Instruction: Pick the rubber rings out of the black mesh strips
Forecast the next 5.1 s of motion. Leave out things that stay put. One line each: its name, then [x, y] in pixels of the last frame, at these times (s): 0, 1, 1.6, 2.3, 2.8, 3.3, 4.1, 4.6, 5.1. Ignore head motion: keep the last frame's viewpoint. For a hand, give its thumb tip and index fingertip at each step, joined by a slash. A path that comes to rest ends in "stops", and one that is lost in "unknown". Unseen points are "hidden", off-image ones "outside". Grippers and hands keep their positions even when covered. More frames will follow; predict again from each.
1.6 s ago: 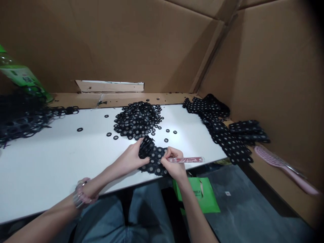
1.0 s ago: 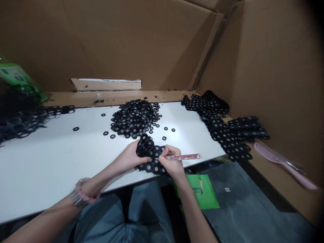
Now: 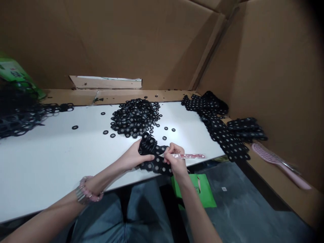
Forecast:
pink glittery pick tool: [183, 156] [190, 162] [187, 162] [186, 160] [154, 158] [150, 163] [149, 161] [146, 168] [166, 166]
black rubber ring mesh strip: [153, 155] [159, 154] [158, 154] [154, 153] [102, 165] [79, 164] [81, 167] [80, 168] [79, 172]
left hand: [155, 157]/[154, 144] [157, 158]/[156, 149] [155, 157]/[154, 150] [154, 155]/[149, 146] [84, 158]/[76, 136] [122, 172]/[119, 159] [119, 169]/[123, 160] [120, 170]/[124, 159] [127, 163]/[137, 159]
right hand: [164, 154]/[171, 156] [167, 159]/[173, 162] [166, 159]/[170, 161] [163, 157]/[168, 160] [134, 164]/[137, 164] [130, 166]/[134, 167] [130, 167]/[134, 168] [127, 168]/[132, 171] [149, 155]/[157, 161]

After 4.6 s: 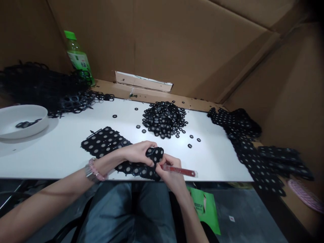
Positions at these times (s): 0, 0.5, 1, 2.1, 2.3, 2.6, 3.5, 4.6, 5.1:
pink glittery pick tool: [177, 170] [200, 174] [248, 215] [176, 159] [173, 157] [174, 157] [177, 156] [175, 153] [188, 156]
black rubber ring mesh strip: [123, 153] [123, 156] [124, 158] [172, 180] [169, 177] [167, 175] [167, 174] [164, 173] [166, 171]
left hand: [154, 164]/[157, 155] [161, 160]/[170, 159] [160, 163]/[160, 171] [146, 159]/[142, 160] [146, 157]/[143, 158] [146, 156]/[143, 157] [151, 148]/[145, 152] stops
right hand: [159, 165]/[164, 168] [184, 158]/[190, 167] [226, 182]/[231, 196] [156, 152]/[161, 156] [154, 156]/[158, 159] [154, 156]/[158, 158] [156, 157]/[162, 158] [156, 150]/[161, 153] [174, 143]/[181, 151]

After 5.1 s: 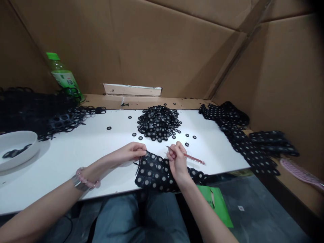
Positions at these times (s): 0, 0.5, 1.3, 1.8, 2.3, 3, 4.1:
pink glittery pick tool: [186, 155] [188, 155] [192, 156] [192, 149] [180, 126] [154, 139] [161, 140]
black rubber ring mesh strip: [167, 174] [167, 174] [168, 173] [132, 186] [177, 153] [162, 150] [163, 150]
left hand: [149, 154]/[144, 158] [149, 151]/[143, 157] [149, 164]/[151, 149] [164, 128]/[169, 108] [138, 148]/[134, 138] [130, 152]/[126, 145] [135, 149]/[134, 140]
right hand: [171, 145]/[178, 151] [175, 145]/[182, 152] [182, 140]/[181, 143] [167, 157]/[182, 140] [164, 123]/[173, 125] [135, 143]/[143, 145] [144, 143]/[151, 144]

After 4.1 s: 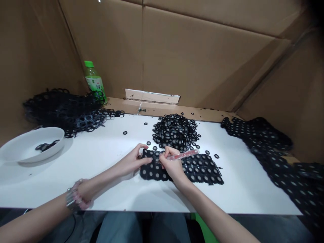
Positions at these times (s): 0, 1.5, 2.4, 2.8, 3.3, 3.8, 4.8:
pink glittery pick tool: [180, 156] [187, 156] [188, 153] [193, 157] [189, 157] [199, 156] [192, 160]
black rubber ring mesh strip: [181, 168] [184, 167] [183, 167] [188, 169] stops
left hand: [150, 161]/[149, 150] [160, 163]/[158, 149] [158, 162]/[156, 151] [164, 164]/[164, 150] [164, 163]/[164, 149] [163, 162]/[163, 150] [173, 164]/[169, 148]
right hand: [159, 155]/[167, 159] [168, 157]/[175, 160] [169, 156]/[177, 159] [174, 159]/[181, 162] [172, 160]/[179, 164] [179, 157]/[186, 160] [178, 162]/[185, 166]

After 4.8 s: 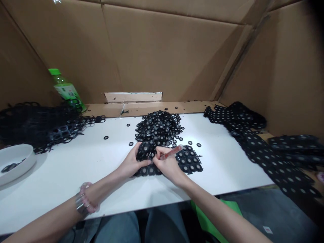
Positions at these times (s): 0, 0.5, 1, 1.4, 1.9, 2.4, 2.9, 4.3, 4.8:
pink glittery pick tool: [170, 153] [180, 149] [179, 151] [182, 150] [182, 148] [189, 150] [193, 150] [187, 151] [195, 151]
left hand: [152, 160]/[148, 145] [147, 161]/[152, 146] [158, 161]/[156, 142] [157, 159]/[154, 145] [157, 158]/[154, 145] [161, 161]/[158, 143] [157, 158]/[161, 143] [164, 157]/[159, 143] [167, 161]/[166, 145]
right hand: [157, 158]/[163, 160] [165, 155]/[171, 156] [165, 156]/[171, 157] [166, 154]/[172, 156] [166, 154]/[172, 155] [172, 153]/[179, 156] [174, 152]/[181, 156] [172, 155]/[178, 157] [178, 154]/[185, 156]

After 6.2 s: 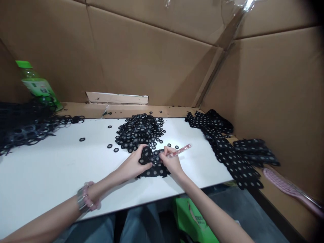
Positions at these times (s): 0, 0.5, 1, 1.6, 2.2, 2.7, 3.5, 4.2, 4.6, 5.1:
pink glittery pick tool: [177, 153] [183, 154] [181, 154] [178, 155] [183, 153] [180, 155] [180, 154] [180, 157] [180, 158] [177, 160]
left hand: [151, 163]/[150, 148] [151, 157]/[152, 146] [157, 161]/[155, 144] [156, 159]/[153, 146] [152, 159]/[153, 146] [157, 163]/[156, 144] [157, 158]/[153, 145] [155, 161]/[153, 146] stops
right hand: [161, 154]/[167, 157] [165, 153]/[171, 157] [164, 155]/[170, 159] [162, 156]/[168, 160] [166, 155]/[172, 159] [165, 158]/[170, 160] [163, 156]/[169, 160] [161, 154]/[167, 161] [161, 158]/[167, 162] [159, 159]/[164, 164]

